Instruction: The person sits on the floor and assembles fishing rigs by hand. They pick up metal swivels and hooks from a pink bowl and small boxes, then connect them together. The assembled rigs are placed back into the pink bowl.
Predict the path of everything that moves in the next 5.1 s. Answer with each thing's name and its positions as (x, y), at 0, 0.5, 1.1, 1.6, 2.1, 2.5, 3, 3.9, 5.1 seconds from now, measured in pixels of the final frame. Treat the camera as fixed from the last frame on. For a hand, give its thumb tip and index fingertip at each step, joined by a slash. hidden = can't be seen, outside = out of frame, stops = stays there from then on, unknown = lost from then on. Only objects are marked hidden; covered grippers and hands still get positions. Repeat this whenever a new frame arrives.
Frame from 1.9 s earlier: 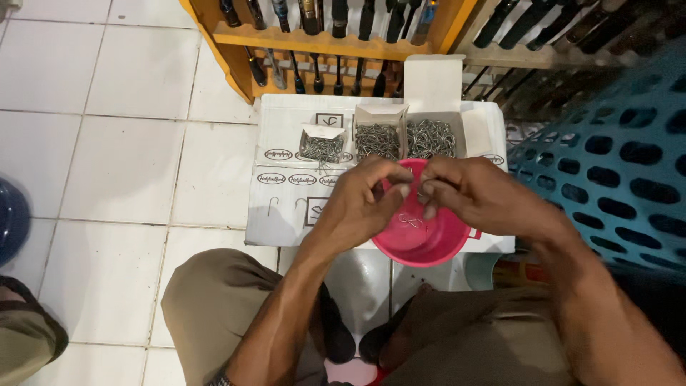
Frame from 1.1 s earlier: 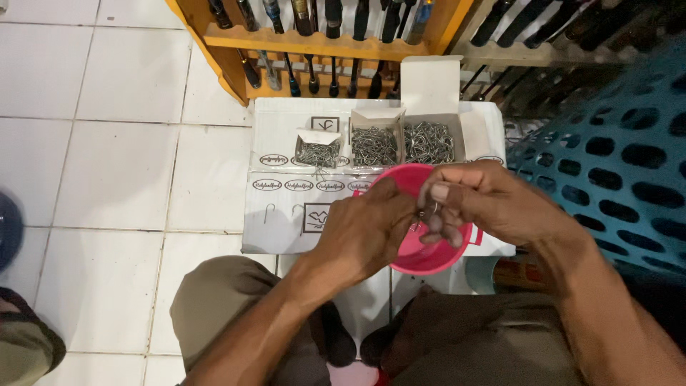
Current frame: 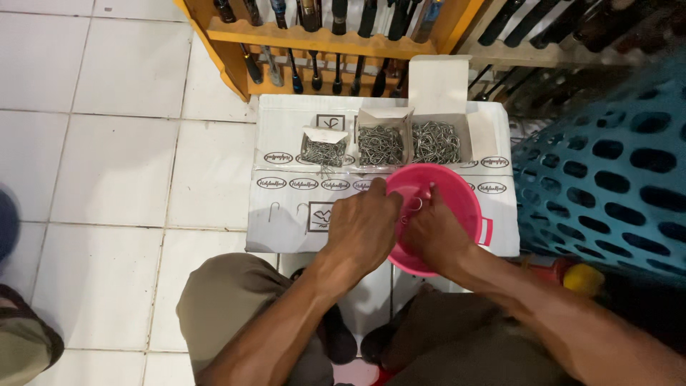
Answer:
silver fishing hook: hidden hidden (421, 192) (416, 193) hidden hidden hidden (425, 192) (429, 218)
silver fishing hook: (416, 204) (415, 188) (425, 190) (431, 183) (438, 192) (442, 200) (439, 196) (443, 196) (439, 208)
left hand: (381, 216)/(389, 216) (390, 208)/(390, 209) (413, 198)/(418, 205) (409, 199)/(408, 207) (406, 200)/(419, 198) (408, 198)/(422, 202) (425, 214)/(435, 188) (418, 195)/(428, 196) (436, 206)/(448, 199)
right hand: (417, 233)/(422, 230) (416, 226)/(422, 232) (433, 198)/(421, 194) (450, 181)/(434, 175) (451, 190)/(434, 188) (453, 198)/(433, 188) (455, 197)/(439, 185) (443, 217)/(434, 190) (452, 208)/(441, 212)

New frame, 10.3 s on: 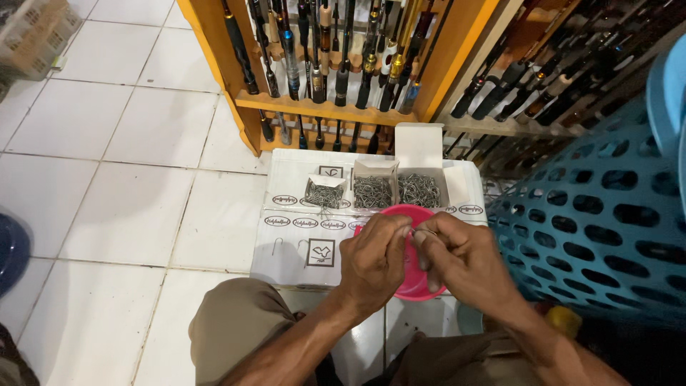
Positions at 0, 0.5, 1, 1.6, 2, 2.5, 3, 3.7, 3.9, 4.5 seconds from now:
silver fishing hook: (411, 231) (412, 231) (411, 230) (413, 230) (415, 241) (417, 247) (418, 241) (416, 240) (415, 239) (402, 223)
silver fishing hook: (421, 231) (419, 233) (418, 232) (418, 233) (422, 243) (424, 250) (423, 243) (422, 244) (421, 244) (408, 261)
left hand: (403, 227)/(412, 226) (404, 227)/(413, 230) (402, 229)/(410, 228) (406, 232)/(413, 231) (412, 233)/(420, 235) (416, 237)/(424, 235) (412, 234)/(424, 233) (413, 235)/(421, 236) (410, 230)/(421, 233) (396, 215)/(406, 215)
right hand: (421, 239)/(409, 241) (424, 241)/(410, 245) (422, 241)/(412, 252) (425, 244)/(414, 254) (432, 249)/(425, 262) (431, 250)/(429, 261) (431, 249)/(422, 260) (433, 252)/(427, 263) (432, 250)/(426, 262) (420, 267)/(407, 275)

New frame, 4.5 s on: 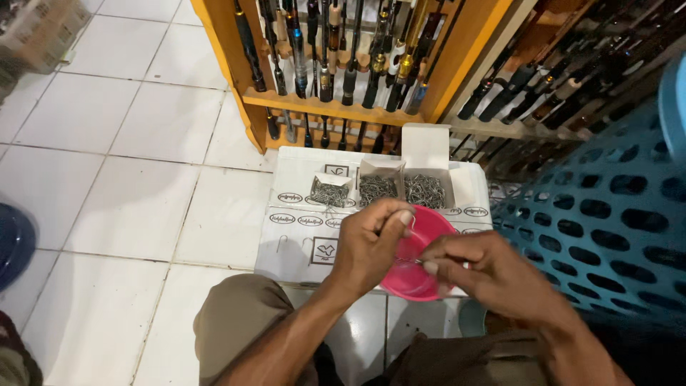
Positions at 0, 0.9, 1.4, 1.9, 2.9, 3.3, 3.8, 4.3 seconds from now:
silver fishing hook: (411, 224) (389, 227) (387, 216) (385, 217) (404, 222) (410, 224) (406, 228) (357, 188)
silver fishing hook: (416, 262) (405, 235) (409, 235) (399, 229) (413, 221) (416, 222) (412, 231) hidden
left hand: (405, 215)/(415, 216) (390, 219)/(392, 206) (391, 211)/(397, 204) (390, 228)/(397, 201) (403, 228)/(410, 224) (411, 232)/(417, 226) (408, 231)/(415, 228) (352, 188)/(363, 187)
right hand: (428, 268)/(414, 275) (409, 241)/(402, 240) (415, 230)/(407, 221) (399, 241)/(394, 233) (421, 221)/(417, 217) (417, 226)/(419, 224) (412, 227)/(412, 222) (411, 187)/(408, 183)

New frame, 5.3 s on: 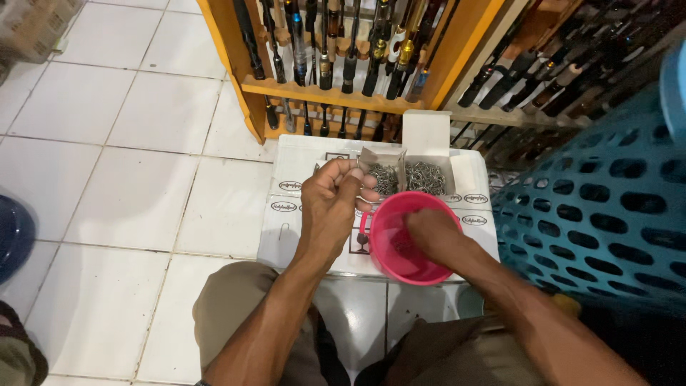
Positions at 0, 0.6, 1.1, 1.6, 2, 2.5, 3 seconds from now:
silver fishing hook: (359, 170) (359, 173) (391, 210) (392, 205) (380, 187) (389, 183) (380, 185)
silver fishing hook: hidden hidden (402, 214) (401, 212) (392, 202) (399, 198) (399, 199)
left hand: (358, 174)/(369, 171) (357, 179)/(369, 177) (391, 210)/(402, 211) (395, 208)/(405, 209) (380, 189)/(390, 187) (389, 186)/(399, 179) (379, 185)/(390, 181)
right hand: (413, 241)/(418, 237) (398, 236)/(404, 237) (407, 218)/(401, 215) (409, 214)/(401, 208) (413, 204)/(412, 194) (409, 203)/(413, 203) (410, 203)/(413, 202)

